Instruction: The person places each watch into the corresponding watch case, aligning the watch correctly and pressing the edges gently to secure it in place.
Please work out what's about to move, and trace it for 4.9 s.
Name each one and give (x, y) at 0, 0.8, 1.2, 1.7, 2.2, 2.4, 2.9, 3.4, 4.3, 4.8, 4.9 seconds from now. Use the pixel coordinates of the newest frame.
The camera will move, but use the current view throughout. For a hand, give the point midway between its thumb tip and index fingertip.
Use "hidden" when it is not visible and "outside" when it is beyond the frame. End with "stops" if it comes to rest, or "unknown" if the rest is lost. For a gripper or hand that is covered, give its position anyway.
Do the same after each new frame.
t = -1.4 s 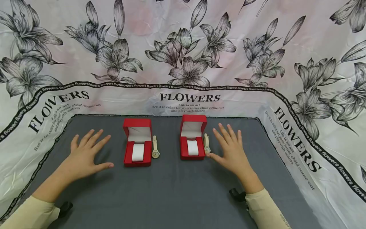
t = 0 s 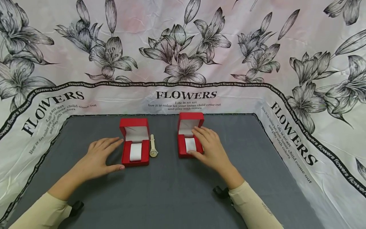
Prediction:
left hand: (128, 154) (131, 152) (132, 150) (135, 149) (137, 150) (138, 150) (139, 150) (140, 150) (138, 148) stops
right hand: (194, 141) (181, 144) (173, 146) (167, 146) (162, 149) (161, 149) (158, 149) (158, 151) (157, 150) (157, 145) (158, 144)

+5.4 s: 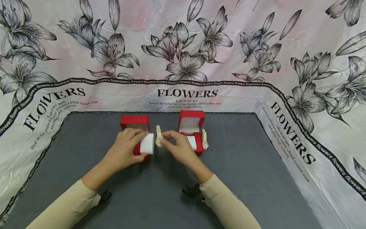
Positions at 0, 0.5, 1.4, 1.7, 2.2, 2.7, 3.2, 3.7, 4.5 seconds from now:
white watch cushion: (147, 144) (154, 144) (154, 141) (153, 140) (155, 138) (159, 138) (162, 139) (162, 150) (165, 157)
cream wristwatch: (159, 140) (159, 140) (158, 137) (157, 135) (160, 135) (163, 136) (166, 137) (166, 149) (168, 157)
left hand: (151, 144) (158, 144) (157, 141) (156, 139) (158, 137) (162, 137) (162, 140) (162, 151) (166, 158)
right hand: (164, 139) (163, 139) (164, 143) (164, 144) (167, 145) (170, 146) (173, 148) (174, 158) (174, 157)

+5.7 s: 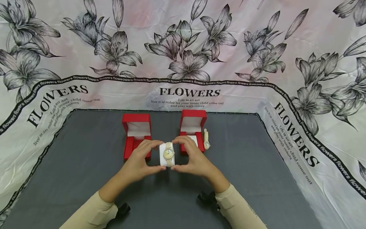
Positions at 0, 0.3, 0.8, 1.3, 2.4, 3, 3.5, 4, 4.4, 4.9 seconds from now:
white watch cushion: (167, 155) (165, 152) (166, 154) (167, 154) (165, 153) (167, 156) (166, 156) (164, 154) (162, 151) (150, 147)
cream wristwatch: (168, 154) (167, 152) (168, 154) (168, 153) (165, 153) (168, 155) (166, 155) (164, 152) (162, 150) (150, 145)
left hand: (168, 155) (166, 154) (166, 155) (168, 155) (166, 154) (169, 156) (167, 156) (166, 154) (162, 151) (151, 147)
right hand: (175, 155) (174, 153) (173, 155) (173, 154) (171, 154) (171, 154) (169, 155) (172, 153) (169, 151) (158, 146)

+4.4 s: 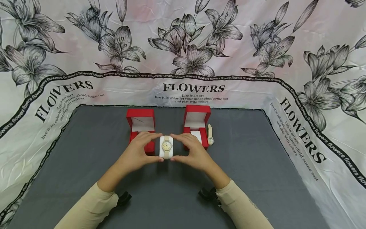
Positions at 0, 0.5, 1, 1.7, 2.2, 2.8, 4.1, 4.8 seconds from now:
white watch cushion: (166, 147) (154, 143) (143, 140) stops
cream wristwatch: (166, 146) (154, 141) (143, 138) (141, 137) (142, 139) stops
left hand: (166, 147) (155, 142) (145, 140) (142, 140) (144, 141) (144, 141) (142, 140) (128, 131)
right hand: (173, 147) (162, 142) (151, 139) (149, 139) (150, 140) (149, 140) (151, 139) (165, 128)

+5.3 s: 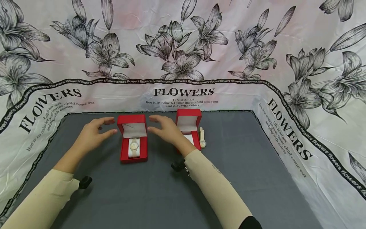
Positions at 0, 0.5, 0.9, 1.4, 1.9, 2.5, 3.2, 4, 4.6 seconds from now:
red watch box: (133, 139) (133, 139) (133, 140) (133, 141) (133, 142) (133, 143) (133, 144) (133, 146) (133, 147)
left hand: (120, 124) (123, 120) (124, 120) (123, 123) (123, 128) (123, 131) (123, 132) (123, 140) (124, 146)
right hand: (151, 122) (148, 121) (147, 120) (147, 124) (147, 128) (147, 128) (147, 130) (147, 138) (148, 144)

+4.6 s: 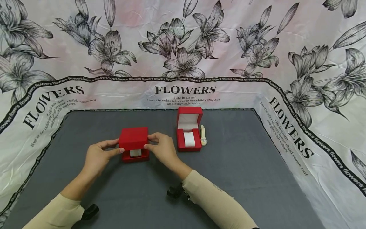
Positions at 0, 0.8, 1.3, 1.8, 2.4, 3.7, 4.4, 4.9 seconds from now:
red watch box: (134, 144) (135, 145) (135, 139) stops
left hand: (126, 143) (127, 149) (128, 143) (129, 142) (131, 141) (182, 139) (190, 136) (192, 137)
right hand: (149, 141) (150, 146) (150, 141) (151, 139) (155, 145) (202, 136) (211, 132) (212, 134)

